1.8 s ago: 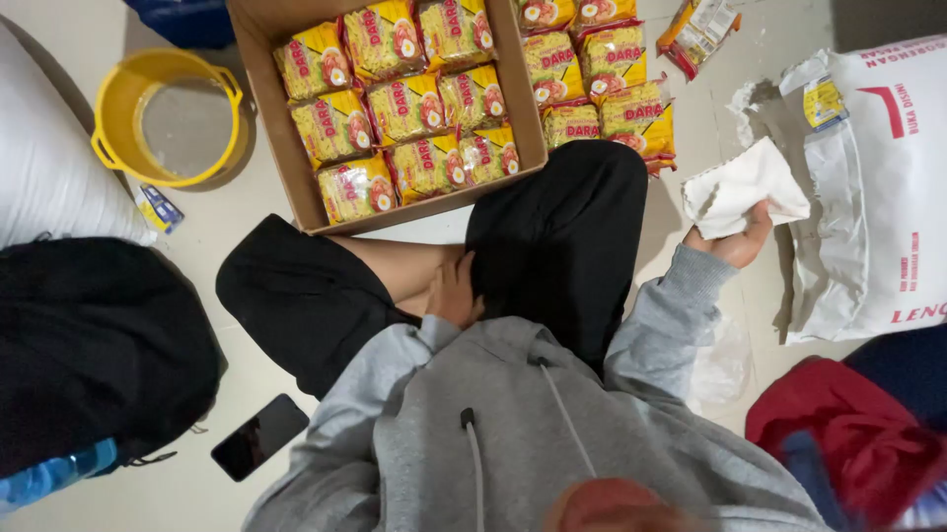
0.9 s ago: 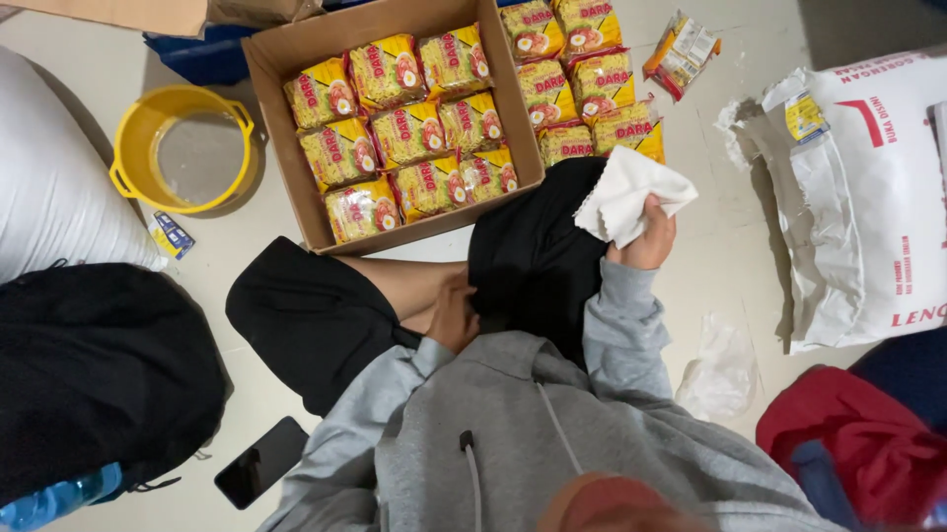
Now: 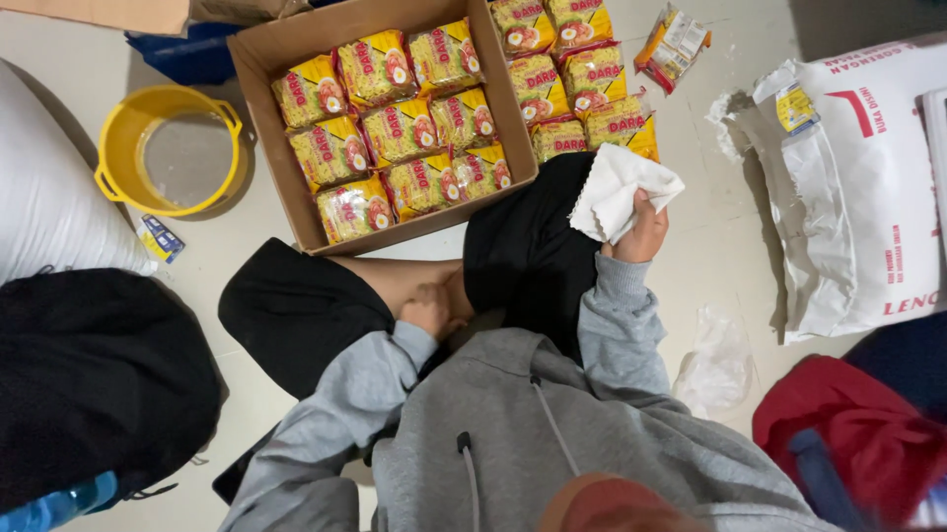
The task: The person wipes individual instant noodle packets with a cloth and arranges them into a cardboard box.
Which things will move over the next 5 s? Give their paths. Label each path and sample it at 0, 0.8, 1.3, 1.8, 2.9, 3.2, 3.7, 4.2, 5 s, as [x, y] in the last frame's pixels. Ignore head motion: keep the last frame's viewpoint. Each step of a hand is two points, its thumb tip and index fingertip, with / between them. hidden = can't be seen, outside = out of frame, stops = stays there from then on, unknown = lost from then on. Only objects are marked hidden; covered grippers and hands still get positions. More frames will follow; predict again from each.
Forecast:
left hand: [460, 326]/[438, 284] [498, 314]/[508, 303] [477, 314]/[495, 301] [489, 322]/[500, 302] [472, 339]/[472, 329] [493, 336]/[501, 310] [468, 326]/[481, 308] [482, 325]/[490, 307] [487, 327]/[497, 307]

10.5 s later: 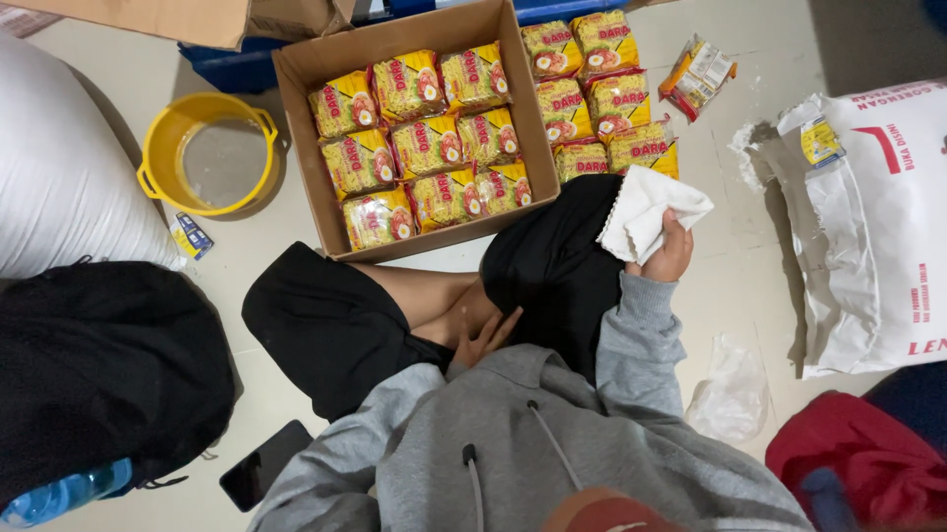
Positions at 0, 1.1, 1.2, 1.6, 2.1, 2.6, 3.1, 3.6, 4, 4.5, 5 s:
white cloth: [650, 211] [647, 211] [645, 212] [647, 209] [647, 207] [650, 209] [649, 206] [645, 207] [652, 208] [746, 151] [665, 152]
left hand: [506, 343]/[520, 318] [503, 318]/[486, 299] [500, 320]/[486, 301] [496, 315]/[488, 300] [501, 317]/[487, 296] [503, 318]/[492, 287] [497, 316]/[490, 294] [506, 316]/[488, 289] [504, 319]/[493, 301] stops
right hand: [670, 217]/[674, 201] [665, 216]/[670, 201] [665, 222]/[670, 209] [667, 217]/[671, 204] [667, 218]/[672, 203] [669, 216]/[675, 198] [667, 216]/[673, 200] [664, 215]/[670, 198] [673, 219]/[679, 201] [750, 161]/[737, 157] [655, 166]/[667, 141]

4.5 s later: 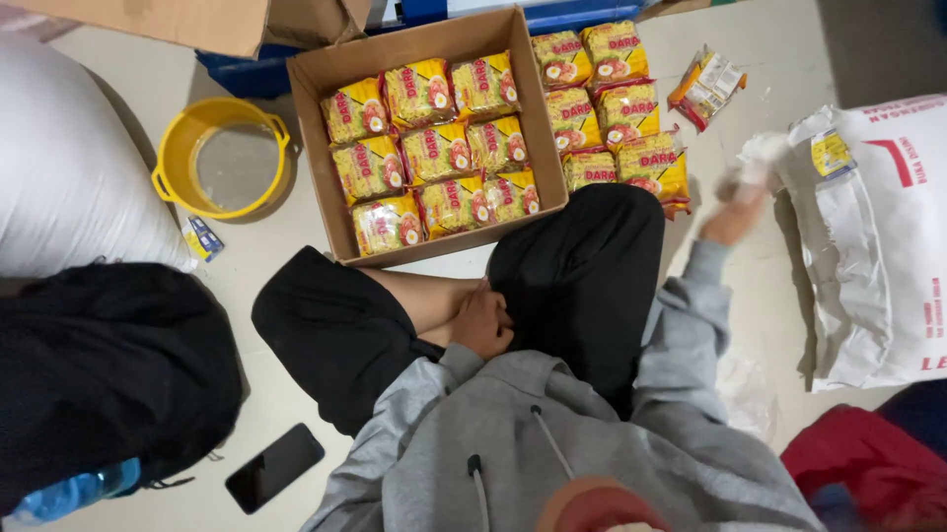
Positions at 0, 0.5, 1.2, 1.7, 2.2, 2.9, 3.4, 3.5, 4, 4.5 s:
white cloth: [755, 163] [673, 163] [668, 144] [599, 72] [472, 144] [458, 107] [430, 158] [421, 165] [435, 145] [442, 141]
yellow instant noodle packet: [651, 167] [651, 167] [638, 158] [547, 90] [437, 167] [425, 164] [424, 170] [425, 171] stops
left hand: [506, 326]/[500, 304] [506, 329]/[499, 305] [508, 329]/[502, 308] [434, 229]/[423, 208] [427, 201]/[370, 149] [426, 212]/[396, 167] [426, 213]/[397, 166] [424, 214]/[403, 175] [426, 212]/[407, 179] [428, 213]/[412, 179]
right hand: [759, 173]/[745, 169] [663, 176]/[676, 152] [629, 161]/[678, 125] [561, 96]/[582, 41] [448, 156]/[450, 129] [444, 130]/[464, 81] [430, 170]/[409, 144] [427, 181]/[404, 153] [441, 153]/[423, 125] [438, 146]/[430, 123]

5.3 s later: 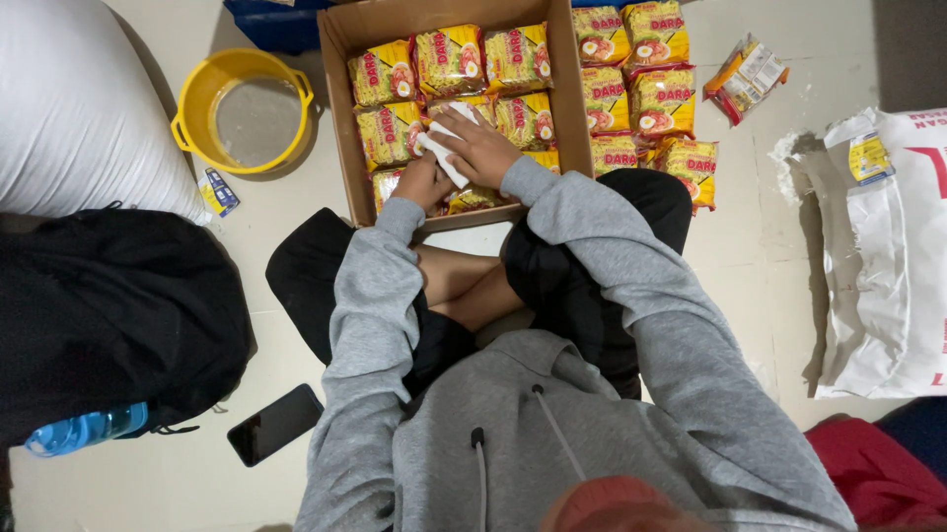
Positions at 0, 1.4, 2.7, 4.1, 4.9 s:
white cloth: [450, 142] [453, 140] [459, 143] [526, 92] [480, 95]
left hand: [452, 183]/[439, 169] [453, 187]/[441, 171] [442, 181]/[435, 179] [500, 143]/[439, 94] [456, 127]/[467, 121]
right hand: [448, 156]/[428, 134] [454, 165]/[429, 144] [463, 181]/[442, 136] [522, 111]/[533, 74] [484, 127]/[474, 76]

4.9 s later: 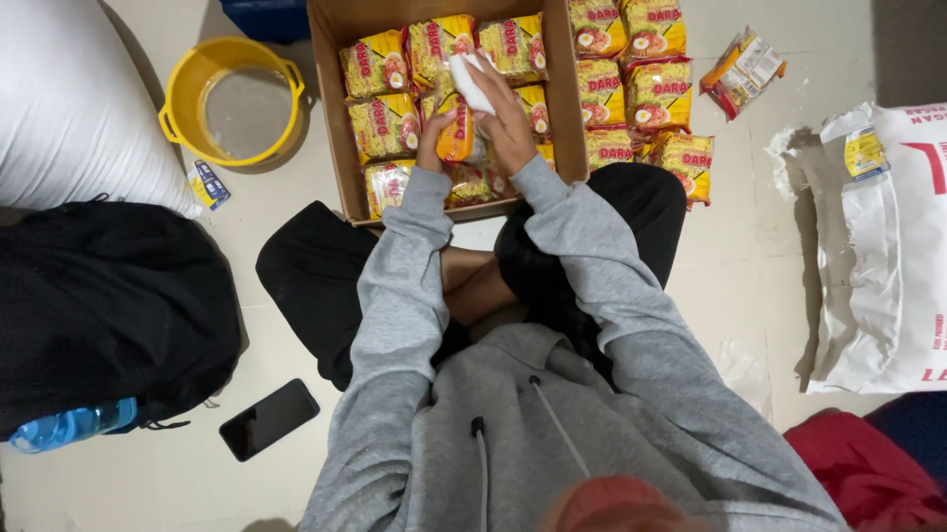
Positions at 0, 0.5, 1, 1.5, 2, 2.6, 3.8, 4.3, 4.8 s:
white cloth: [471, 83] [458, 92] [456, 118] [467, 86] [474, 85] [441, 120] [484, 79] [438, 123] [464, 85]
yellow instant noodle packet: [460, 129] [463, 129] [459, 127] [446, 111] [465, 140] [391, 104] [436, 108] [386, 108] [425, 109]
left hand: [448, 116]/[458, 110] [435, 105]/[444, 89] [435, 97]/[437, 77] [414, 100]/[436, 85] [451, 116]/[470, 111] [366, 106]/[381, 76] [393, 100]/[414, 74] [381, 98]/[407, 68] [360, 107]/[386, 77]
right hand: [475, 116]/[465, 63] [464, 117]/[442, 89] [477, 146]/[440, 115] [480, 113]/[465, 71] [492, 117]/[465, 76] [463, 140]/[423, 109] [488, 100]/[491, 61] [450, 147]/[428, 103] [477, 107]/[463, 60]

